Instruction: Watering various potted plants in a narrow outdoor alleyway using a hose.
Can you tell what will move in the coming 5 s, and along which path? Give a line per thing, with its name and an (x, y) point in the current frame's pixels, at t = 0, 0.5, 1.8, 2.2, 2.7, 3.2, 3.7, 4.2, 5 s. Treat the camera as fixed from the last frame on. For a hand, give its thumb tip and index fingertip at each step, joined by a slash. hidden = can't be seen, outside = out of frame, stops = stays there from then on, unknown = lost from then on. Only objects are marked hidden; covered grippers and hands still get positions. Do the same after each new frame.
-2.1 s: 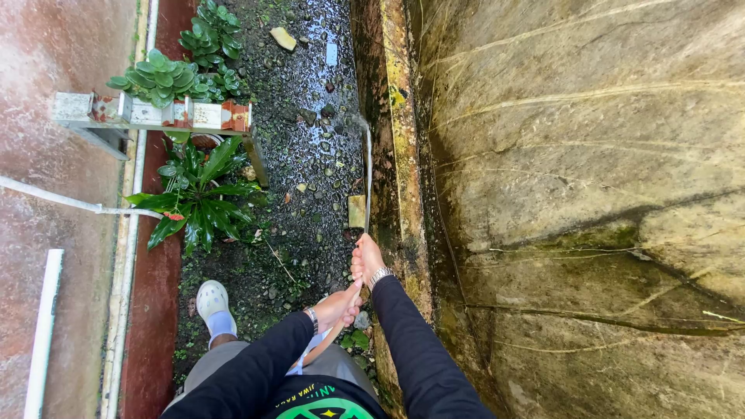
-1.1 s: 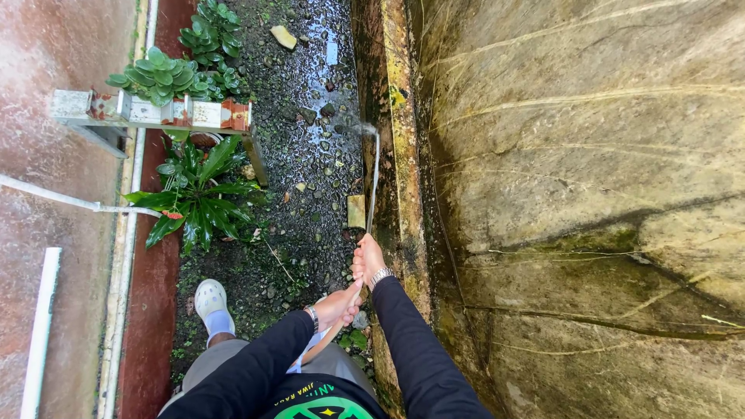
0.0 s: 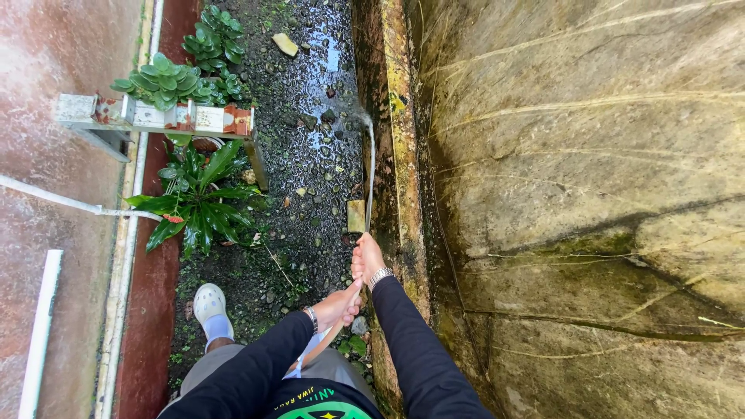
left hand: (361, 279)/(355, 304) (364, 285)/(360, 310) (367, 286)/(361, 311) (367, 286)/(363, 309) (370, 286)/(365, 309) (371, 282)/(365, 306) (369, 278)/(362, 302) (372, 272)/(362, 296) (377, 266)/(372, 290)
right hand: (358, 239)/(365, 251) (364, 243)/(370, 256) (366, 245)/(372, 258) (366, 244)/(373, 257) (369, 243)/(375, 257) (369, 240)/(375, 254) (374, 235)/(373, 252) (380, 232)/(378, 247) (383, 227)/(384, 241)

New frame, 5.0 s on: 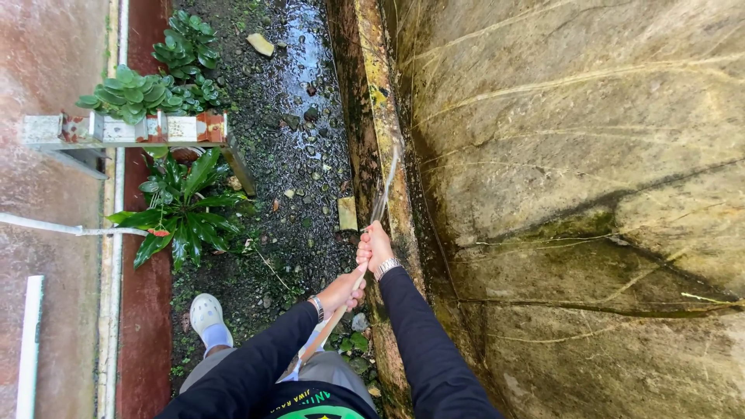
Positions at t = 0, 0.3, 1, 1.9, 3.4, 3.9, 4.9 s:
beige garden hose: (333, 320) (336, 318) (339, 310) (322, 304) (297, 289) (286, 284) (242, 260)
left hand: (365, 264)/(361, 288) (358, 264)/(360, 285) (352, 254)/(363, 274) (342, 212)/(334, 236) (310, 205)/(305, 232) (294, 208)/(301, 222) (240, 182)/(251, 202)
right hand: (369, 223)/(371, 238) (359, 224)/(363, 239) (359, 221)/(359, 231) (390, 230)/(365, 241) (366, 231)/(354, 248) (318, 210)/(327, 222) (244, 214)/(273, 210)

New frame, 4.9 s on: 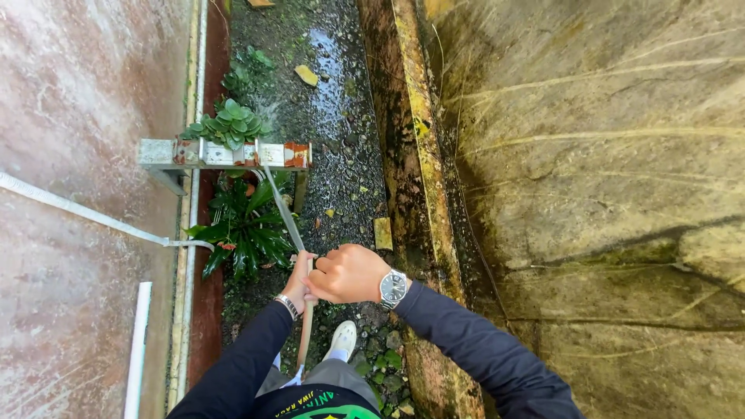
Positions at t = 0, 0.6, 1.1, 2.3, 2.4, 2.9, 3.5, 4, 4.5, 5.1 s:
beige garden hose: (307, 322) (315, 284) (334, 136) (351, 392) (367, 385) (395, 330) (428, 334) (432, 325) (445, 324) (447, 333)
left hand: (309, 250)/(317, 268) (322, 218)/(314, 247) (258, 107)/(291, 126) (389, 348)/(382, 363) (405, 335)/(399, 351) (436, 290)/(423, 301) (458, 279)/(448, 294) (451, 287)/(451, 304) (455, 289)/(457, 306) (461, 305)/(460, 310)
right hand: (309, 285)/(334, 281) (344, 210)/(354, 216) (270, 99)/(293, 116) (389, 359)/(379, 369) (407, 347)/(398, 356) (436, 296)/(426, 305) (460, 282)/(450, 292) (459, 259)/(456, 269) (453, 257)/(455, 269) (452, 263)/(456, 273)

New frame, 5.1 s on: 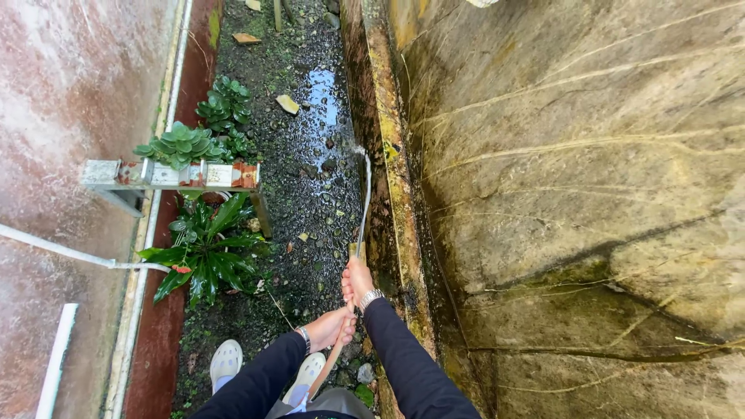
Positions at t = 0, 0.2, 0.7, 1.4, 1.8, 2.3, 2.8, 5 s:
beige garden hose: (334, 353) (337, 353) (343, 360) (362, 366) (362, 364) (346, 362) (341, 363) (373, 216)
left hand: (355, 315)/(352, 322) (357, 316)/(353, 324) (369, 321)/(363, 330) (383, 319)/(384, 334) (382, 315)/(379, 331) (368, 323)/(364, 336) (368, 316)/(363, 331) unknown
right hand: (349, 259)/(352, 273) (350, 262)/(353, 274) (370, 265)/(367, 283) (381, 269)/(377, 290) (380, 266)/(375, 287) (370, 271)/(364, 288) (372, 264)/(365, 284) (375, 165)/(377, 182)

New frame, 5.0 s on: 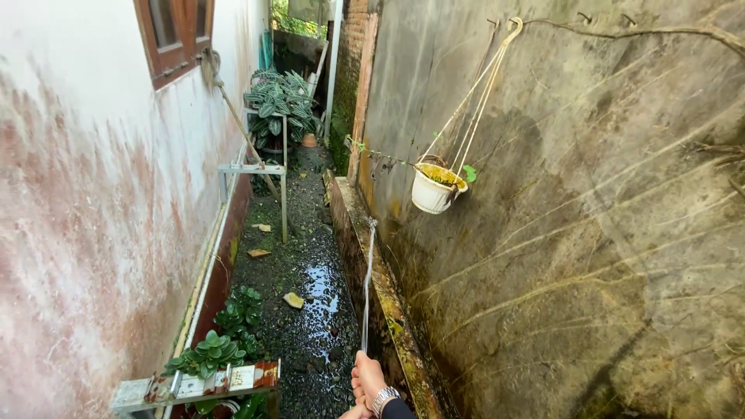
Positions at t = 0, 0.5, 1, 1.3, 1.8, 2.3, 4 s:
beige garden hose: (362, 407) (345, 418) outside outside outside outside outside
right hand: (355, 356)/(360, 371) (333, 356)/(338, 371) (328, 369)/(334, 380) (326, 380)/(333, 389) (325, 377)/(331, 384) stops

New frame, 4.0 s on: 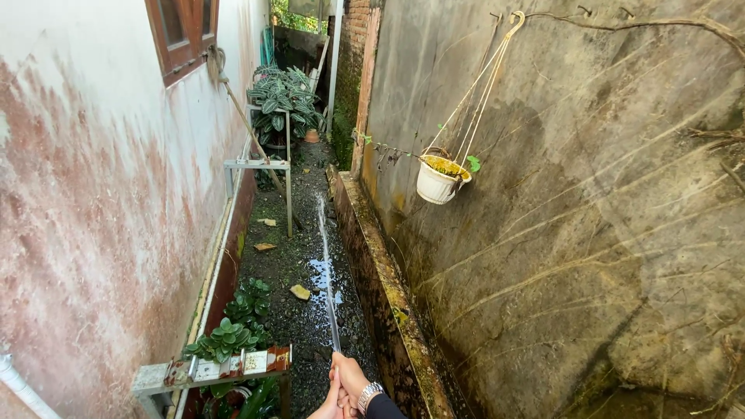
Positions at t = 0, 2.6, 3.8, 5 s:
beige garden hose: (341, 407) (330, 362) (325, 390) (328, 393)
left hand: (338, 366)/(356, 384) (327, 367)/(346, 373) (312, 350)/(334, 360) (317, 348)/(339, 363)
right hand: (335, 355)/(334, 369) (328, 361)/(326, 374) (311, 343)/(323, 357) (317, 338)/(326, 356)

